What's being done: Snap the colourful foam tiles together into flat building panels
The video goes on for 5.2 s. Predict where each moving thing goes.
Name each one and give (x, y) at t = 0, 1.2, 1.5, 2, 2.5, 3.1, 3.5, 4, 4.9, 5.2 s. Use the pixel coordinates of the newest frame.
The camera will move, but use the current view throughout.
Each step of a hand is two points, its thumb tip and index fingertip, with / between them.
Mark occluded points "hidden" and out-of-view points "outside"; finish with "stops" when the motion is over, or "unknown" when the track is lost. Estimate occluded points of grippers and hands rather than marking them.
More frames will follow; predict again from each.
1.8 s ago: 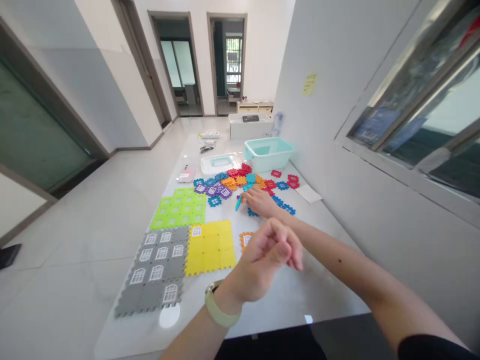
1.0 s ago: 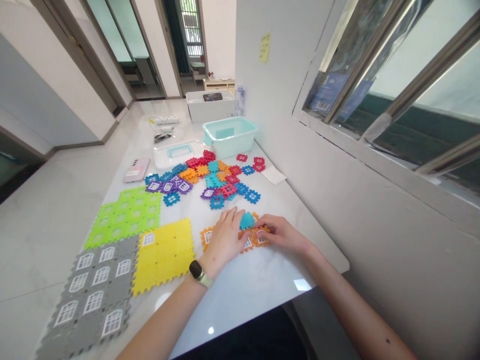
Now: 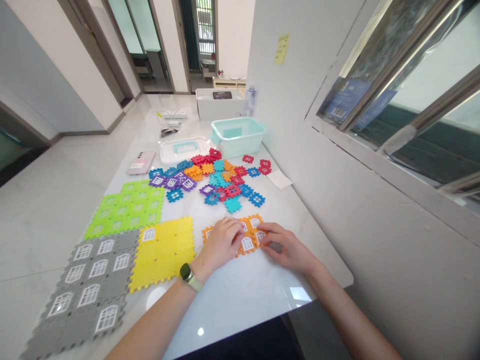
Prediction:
orange window tile: (261, 237) (264, 237) (249, 241) stops
orange foam panel with windows: (241, 235) (242, 232) (235, 236) (235, 236) (235, 236) (235, 235) (215, 230) (233, 232) stops
plain orange foam tile: hidden hidden hidden hidden (216, 179) (221, 170) (216, 231) (223, 227) (211, 265) (211, 263)
left hand: (241, 234)/(245, 236) (239, 238)/(242, 241) (227, 225)/(225, 227) (234, 232)/(234, 234) (233, 247)/(237, 251) (228, 260)/(239, 226) (229, 245)/(228, 213) (222, 226)/(224, 209) (210, 233)/(217, 225) (214, 247)/(222, 234)
right hand: (265, 247)/(259, 247) (274, 239)/(266, 235) (267, 196)/(269, 219) (235, 184)/(241, 197) (228, 185)/(222, 184) (226, 181)/(223, 165) (230, 236)/(227, 210) (236, 232)/(233, 206) (226, 267)/(221, 263) (225, 267)/(220, 261)

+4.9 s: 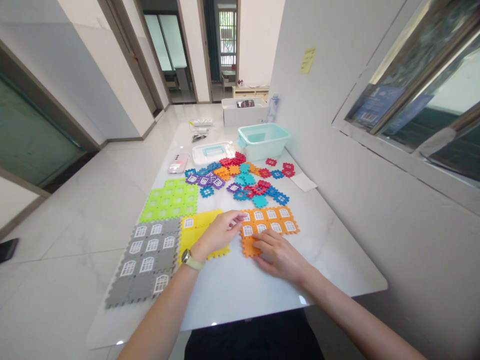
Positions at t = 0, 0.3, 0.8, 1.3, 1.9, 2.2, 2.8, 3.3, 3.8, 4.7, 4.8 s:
plain orange foam tile: hidden hidden hidden hidden (236, 170) (254, 197) (263, 246) stops
left hand: (242, 224)/(248, 219) (245, 238)/(252, 227) (246, 238)/(254, 232) (260, 256)/(258, 234) (255, 271)/(257, 227) (253, 267)/(255, 224) (253, 267)/(256, 224) (253, 266)/(256, 225) (252, 266)/(255, 224) (255, 272)/(256, 226) (256, 269)/(256, 226)
right hand: (257, 256)/(252, 252) (256, 256)/(250, 250) (257, 255)/(247, 242) (250, 175)/(243, 171) (240, 176)/(234, 164) (256, 206)/(252, 189) (271, 255)/(260, 246) (267, 256)/(257, 250) (285, 221)/(279, 231) (260, 174)/(259, 172) (259, 175)/(260, 173)

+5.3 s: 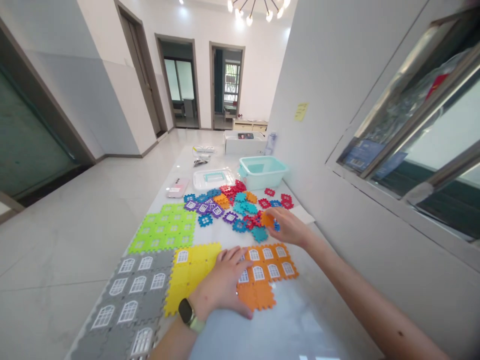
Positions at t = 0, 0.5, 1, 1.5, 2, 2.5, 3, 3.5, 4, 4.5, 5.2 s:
plain orange foam tile: (267, 220) (280, 292) (280, 292) (279, 293) (278, 293) (278, 293) (278, 293) (278, 293) (282, 292) (286, 291) (282, 290)
plain orange foam tile: hidden hidden hidden hidden hidden (220, 199) (235, 207) (249, 254) (251, 260) (307, 278) (299, 285)
left hand: (254, 323)/(256, 265) (252, 321)/(256, 265) (250, 320)/(255, 264) (252, 323)/(256, 265) (262, 316)/(256, 268) (259, 308)/(254, 271) (258, 277)/(254, 264) (245, 249)/(240, 245) (250, 256)/(242, 243) (259, 272)/(264, 255) (264, 312)/(273, 285)
right hand: (271, 227)/(265, 219) (291, 306)/(276, 297) (287, 308)/(275, 300) (286, 267)/(297, 293) (266, 216)/(268, 226) (223, 206)/(221, 202) (235, 216)/(237, 207) (253, 264)/(251, 248) (256, 274)/(246, 252) (294, 279)/(301, 269) (296, 291)/(296, 279)

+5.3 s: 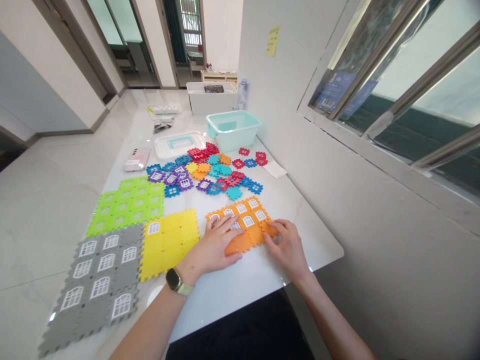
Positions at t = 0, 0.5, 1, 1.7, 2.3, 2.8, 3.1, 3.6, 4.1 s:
orange foam panel with windows: (239, 217) (239, 217) (239, 217) (237, 216) (233, 208) stops
plain orange foam tile: (231, 248) (231, 248) (231, 248) (228, 252) (225, 242) (223, 235) stops
plain orange foam tile: (242, 242) (242, 242) (242, 242) (239, 243) (236, 229) stops
plain orange foam tile: (255, 235) (255, 235) (255, 235) (251, 238) (249, 224) stops
plain orange foam tile: (269, 228) (266, 228) (262, 230) (262, 224) (261, 220) stops
plain orange foam tile: hidden hidden hidden hidden hidden (200, 171) (201, 173) (229, 249) (227, 252)
left hand: (239, 256)/(246, 233) (240, 255)/(247, 234) (240, 255)/(246, 233) (228, 229)/(238, 213) (244, 244)/(238, 225) (225, 225)/(227, 219) (216, 220)/(224, 214) (217, 226)/(224, 220) (219, 232)/(224, 221)
right hand: (267, 233)/(266, 224) (268, 227)/(265, 224) (255, 219)/(267, 230) (244, 216)/(253, 229) (205, 174)/(201, 171) (205, 174)/(200, 167) (209, 172)/(207, 167) (236, 261)/(228, 258) (236, 262)/(224, 258)

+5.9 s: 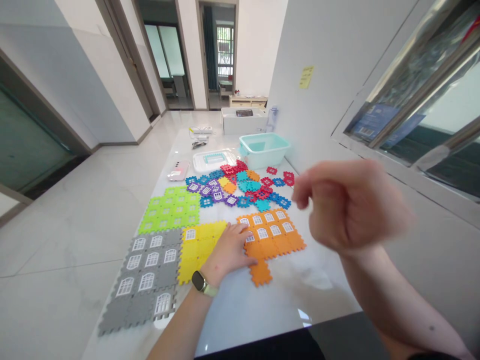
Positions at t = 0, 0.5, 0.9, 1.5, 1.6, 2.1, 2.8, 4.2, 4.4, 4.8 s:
plain orange foam tile: hidden (251, 175) (265, 209) (277, 268) (275, 268) (275, 269) (271, 272) (277, 270) stops
plain orange foam tile: (230, 188) (230, 188) (230, 188) (230, 188) (230, 188) (230, 188) (230, 188) (249, 195) (291, 240) (295, 262)
left hand: (258, 265)/(255, 241) (264, 272)/(256, 238) (258, 270)/(255, 240) (258, 269)/(256, 241) (258, 268)/(256, 241) (261, 266)/(256, 241) (260, 265)/(256, 241) (262, 276)/(257, 242) stops
right hand: (293, 168)/(285, 169) (252, 181)/(253, 176) (266, 214)/(263, 204) (272, 273)/(275, 263) (270, 274)/(272, 262) (274, 280)/(271, 265) (270, 245)/(279, 269) (250, 194)/(246, 189) (287, 235)/(283, 230) (296, 254)/(292, 249)

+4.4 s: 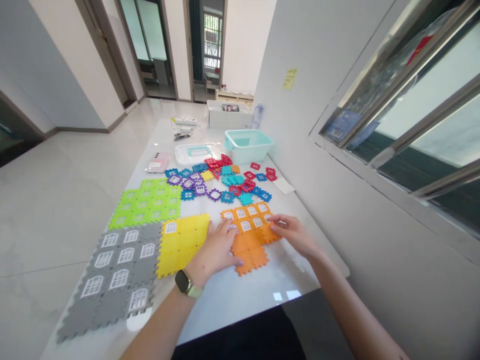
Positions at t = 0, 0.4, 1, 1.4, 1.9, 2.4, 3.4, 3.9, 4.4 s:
plain orange foam tile: (271, 229) (273, 249) (271, 249) (274, 250) (270, 250) stops
plain orange foam tile: (235, 169) (235, 169) (235, 169) (235, 169) (235, 169) (234, 168) (279, 245) (282, 247) (286, 246)
left hand: (242, 263)/(239, 233) (241, 262)/(239, 233) (241, 262)/(239, 232) (241, 261)/(239, 232) (242, 264)/(240, 232) (248, 269)/(240, 236) (235, 259)/(236, 233) stops
right hand: (267, 225)/(264, 220) (274, 242)/(271, 238) (271, 246)/(268, 243) (293, 220)/(288, 235) (273, 223)/(280, 236) (239, 173)/(235, 168) (289, 260)/(278, 249) (294, 261)/(283, 253) (300, 242)/(294, 248)

